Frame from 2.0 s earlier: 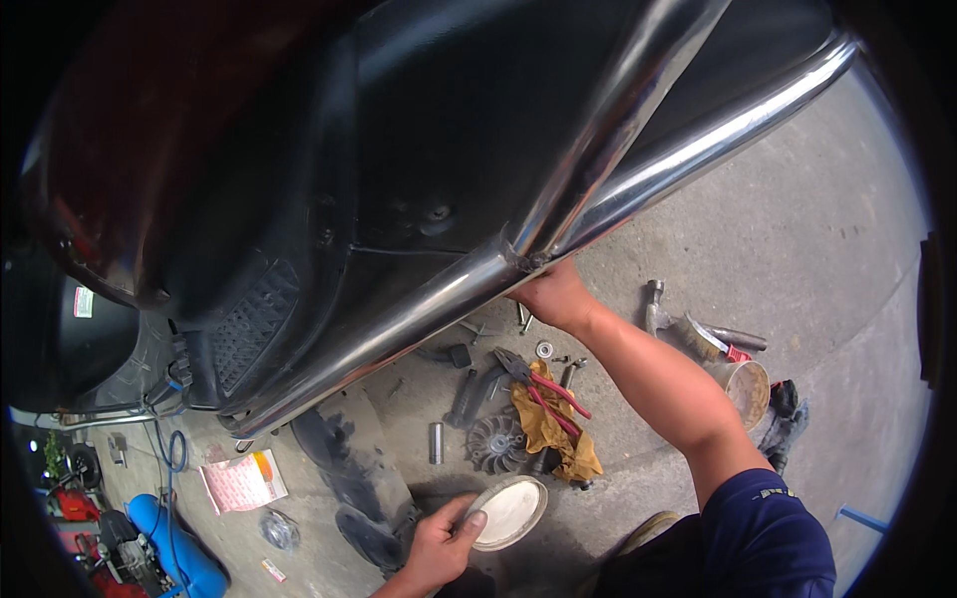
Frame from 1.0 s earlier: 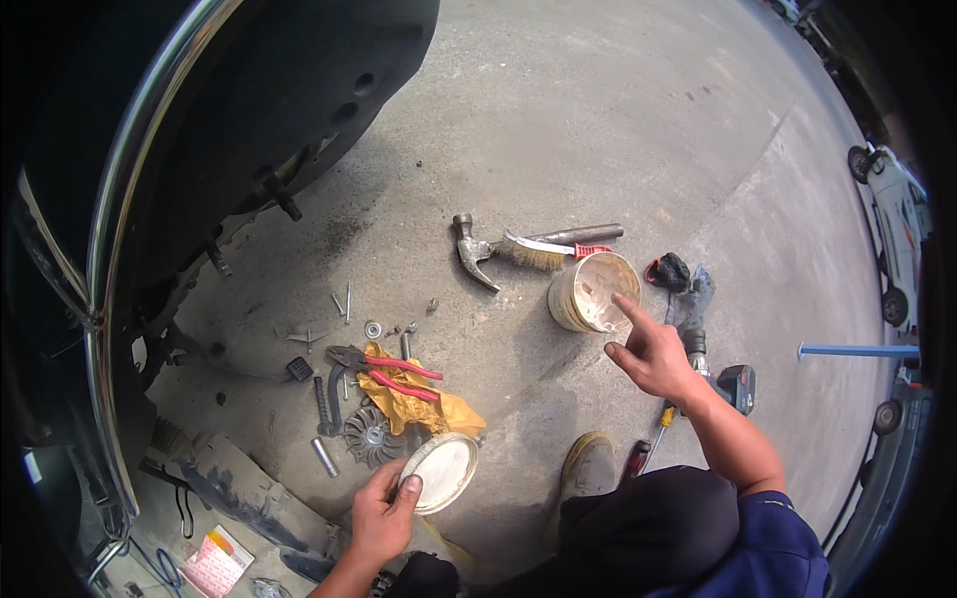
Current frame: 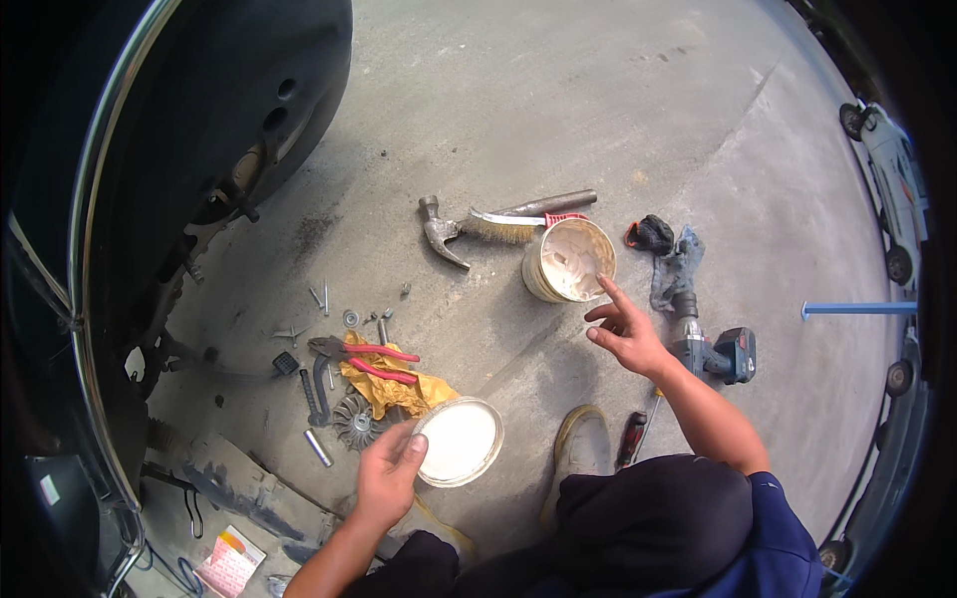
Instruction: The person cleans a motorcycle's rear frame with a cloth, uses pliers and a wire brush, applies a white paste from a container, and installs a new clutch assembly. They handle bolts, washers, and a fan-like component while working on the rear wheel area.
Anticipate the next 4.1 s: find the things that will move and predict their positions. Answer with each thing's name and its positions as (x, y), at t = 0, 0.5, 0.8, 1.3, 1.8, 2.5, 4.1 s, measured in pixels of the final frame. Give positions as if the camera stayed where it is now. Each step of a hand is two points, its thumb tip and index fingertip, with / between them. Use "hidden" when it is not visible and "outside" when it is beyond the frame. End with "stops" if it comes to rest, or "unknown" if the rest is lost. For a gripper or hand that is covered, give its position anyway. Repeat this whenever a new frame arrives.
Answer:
white round tub lid: (458, 443) (461, 411) (489, 410) (653, 244) (580, 257) stops
crumpled yellow rag: (398, 387) (398, 387) (398, 387) (398, 387) (398, 387) (472, 412) (480, 435)
left hand: (421, 439)/(426, 424) (407, 406)/(424, 395) (435, 407)/(451, 395) (427, 400)/(423, 386) (382, 416)/(370, 378) (467, 422)/(461, 358) (477, 414)/(479, 372)
right hand: (593, 336)/(603, 277) (577, 371)/(561, 329) (540, 402)/(530, 343) (657, 278)/(689, 234) (582, 308)/(572, 267) (473, 438)/(453, 402) (497, 446)/(500, 436)

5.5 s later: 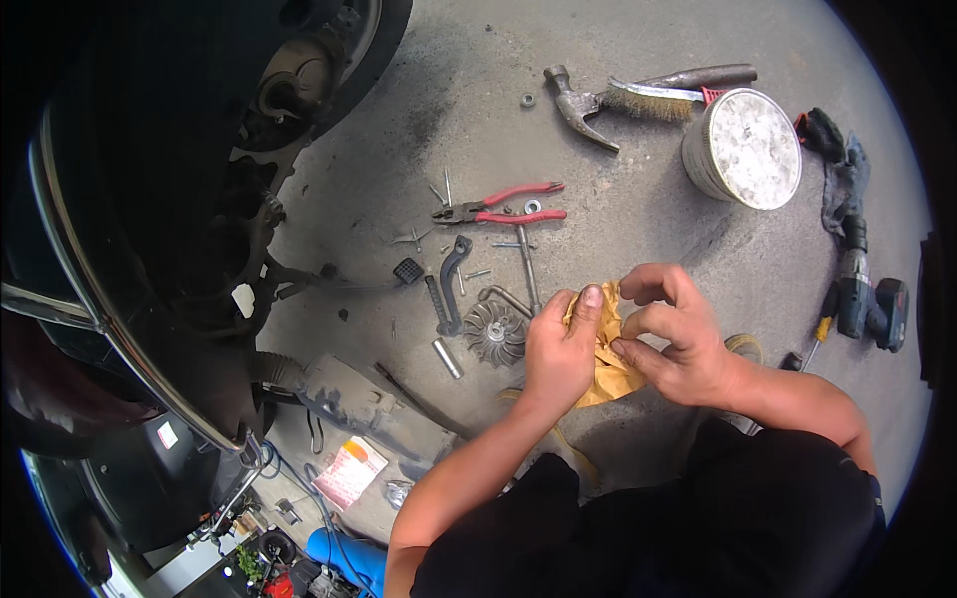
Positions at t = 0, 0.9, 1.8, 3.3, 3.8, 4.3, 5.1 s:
crumpled yellow rag: (606, 356) (638, 351) (803, 257) (787, 282) stops
left hand: (592, 288)/(589, 321) (629, 332)/(619, 304) (596, 313)/(592, 300) (430, 511)/(425, 511) (567, 594)/(573, 578) outside (410, 484)/(391, 486)
right hand: (619, 352)/(623, 323) (655, 328)/(665, 298) (749, 312)/(749, 258) (607, 335)/(580, 307) (559, 334)/(524, 315) (506, 296)/(467, 285) (567, 329)/(536, 301)

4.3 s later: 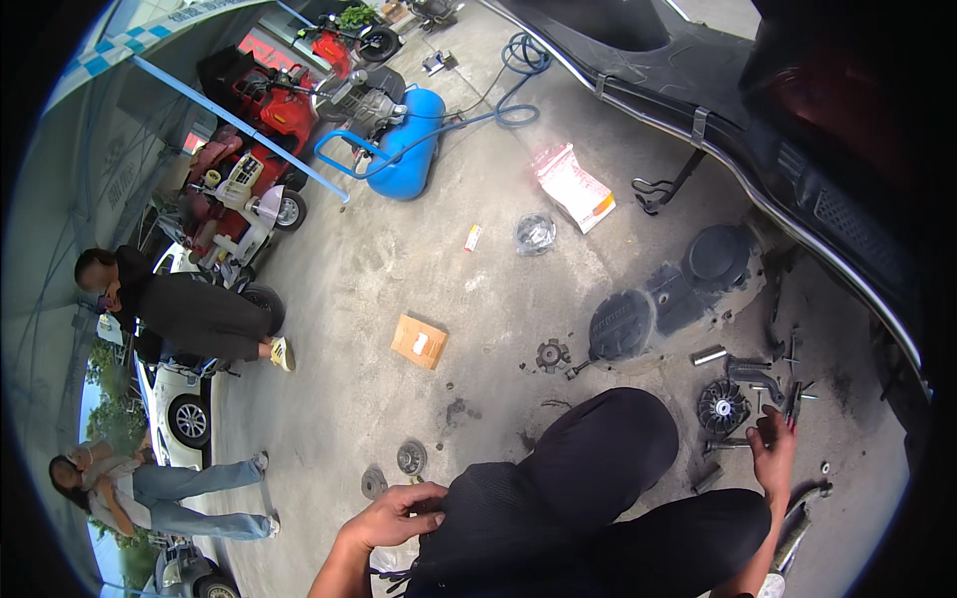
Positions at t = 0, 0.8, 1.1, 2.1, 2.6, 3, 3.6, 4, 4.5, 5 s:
silver clutch pulley assembly: (535, 233) (543, 233) (544, 234) (635, 292) (703, 412) (669, 456) (665, 465) (675, 457) (675, 444) (669, 439)
clear plastic bag: (535, 233) (544, 233) (545, 234) (642, 292) (707, 412) (670, 457) (668, 468) (677, 461) (685, 451) (670, 441)
round printed cardboard label: hidden hidden hidden (628, 286) (666, 520) stops
left hand: (443, 516)/(452, 495) (544, 244)/(538, 218) (551, 254)/(543, 222) (600, 244)/(651, 245) (702, 394)/(723, 396) (673, 452)/(680, 453) (667, 459)/(671, 456) (659, 443)/(669, 443) (654, 421)/(662, 417) (671, 428)/(674, 423)
right hand: (751, 433)/(765, 406) (740, 488)/(757, 469) (735, 471)/(750, 449) (685, 373)/(724, 330) (696, 473)/(719, 443) (688, 462)/(693, 458) (683, 461)/(681, 464) (701, 477)/(703, 482) (737, 497)/(740, 496) (664, 455)/(681, 458)

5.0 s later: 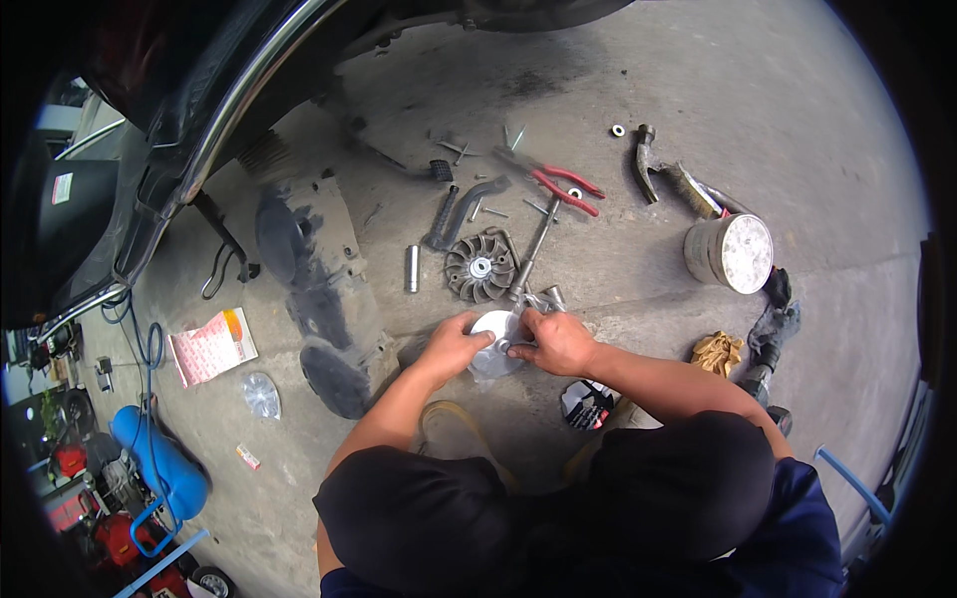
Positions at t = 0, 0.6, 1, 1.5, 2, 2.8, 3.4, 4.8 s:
silver clutch pulley assembly: (498, 342) (490, 348) (491, 337) (501, 327) (499, 357) (501, 356) (499, 327) (464, 307)
clear plastic bag: (501, 341) (493, 330) (490, 283) (539, 274) (524, 294) (514, 286) (460, 273) (486, 273)
left hand: (488, 332)/(486, 321) (487, 366)/(484, 333) (476, 359)/(476, 317) (454, 344)/(464, 313) (457, 365)/(464, 349) (455, 367)/(471, 350) (457, 339)/(459, 311) (504, 334)/(491, 337)
right hand: (515, 352)/(529, 328) (515, 361)/(505, 320) (518, 344)/(507, 315) (523, 348)/(522, 318) (530, 370)/(513, 332) (531, 367)/(540, 339) (504, 354)/(511, 317) (497, 323)/(507, 304)

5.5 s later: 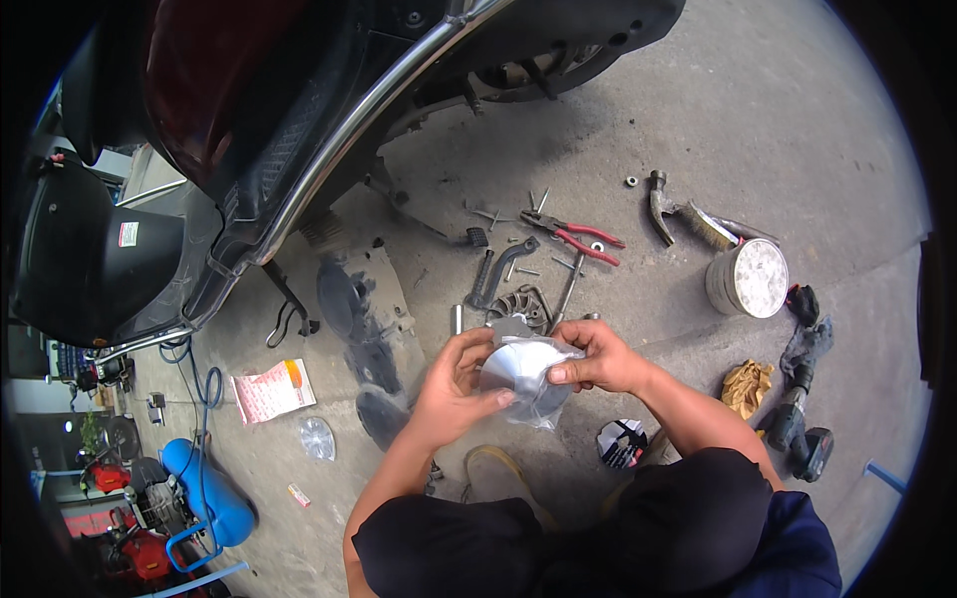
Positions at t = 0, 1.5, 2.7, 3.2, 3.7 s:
silver clutch pulley assembly: (526, 375) (510, 371) (494, 345) (501, 358) (515, 362)
clear plastic bag: (528, 374) (533, 378) (514, 347) (527, 366) (517, 359)
left hand: (512, 400)/(490, 331) (488, 354)/(484, 322) (487, 354)/(486, 332) (499, 363)/(482, 318) (518, 369)/(481, 319)
right hand: (547, 377)/(553, 365) (513, 338)/(525, 355) (513, 314)/(523, 324) (516, 321)/(524, 319) (542, 318)/(553, 335)

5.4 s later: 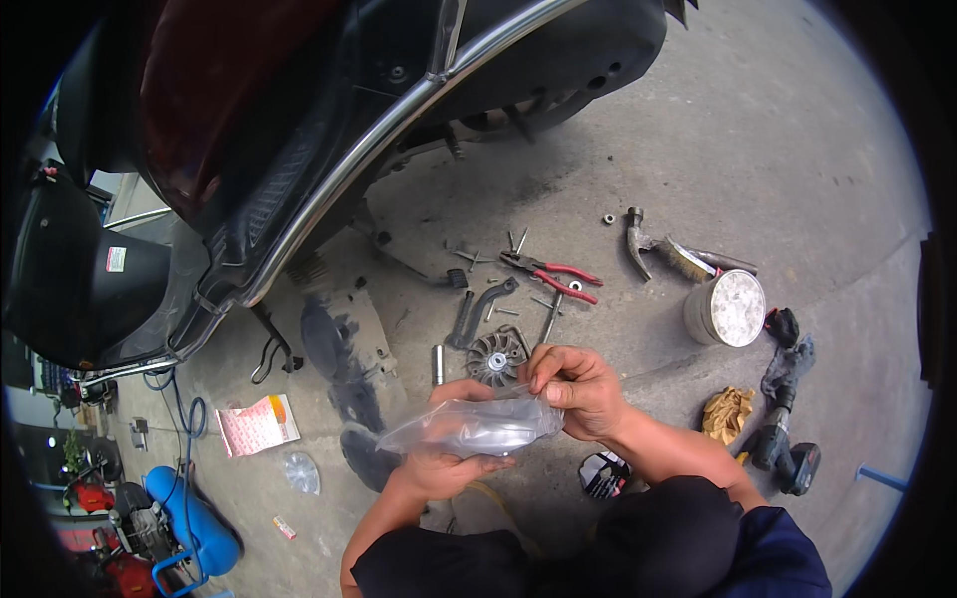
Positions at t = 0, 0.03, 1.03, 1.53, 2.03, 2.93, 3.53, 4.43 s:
silver clutch pulley assembly: (490, 431) (491, 433) (454, 401) (497, 425) (488, 418) (491, 404) (485, 399) (498, 395)
clear plastic bag: (471, 426) (471, 429) (536, 230) stops
left hand: (506, 461)/(488, 410) (507, 463)/(490, 415) (479, 436)/(409, 398) (487, 438)/(490, 444) (481, 439)/(468, 423) (491, 430)/(465, 368) (464, 407)/(464, 371) (453, 387)/(473, 367)
right hand: (546, 396)/(538, 386) (548, 400)/(540, 391) (560, 327)/(547, 321) (512, 387)/(514, 391) (516, 407)/(510, 382) (516, 409)/(517, 370) (507, 440)/(503, 365) (507, 434)/(502, 365)

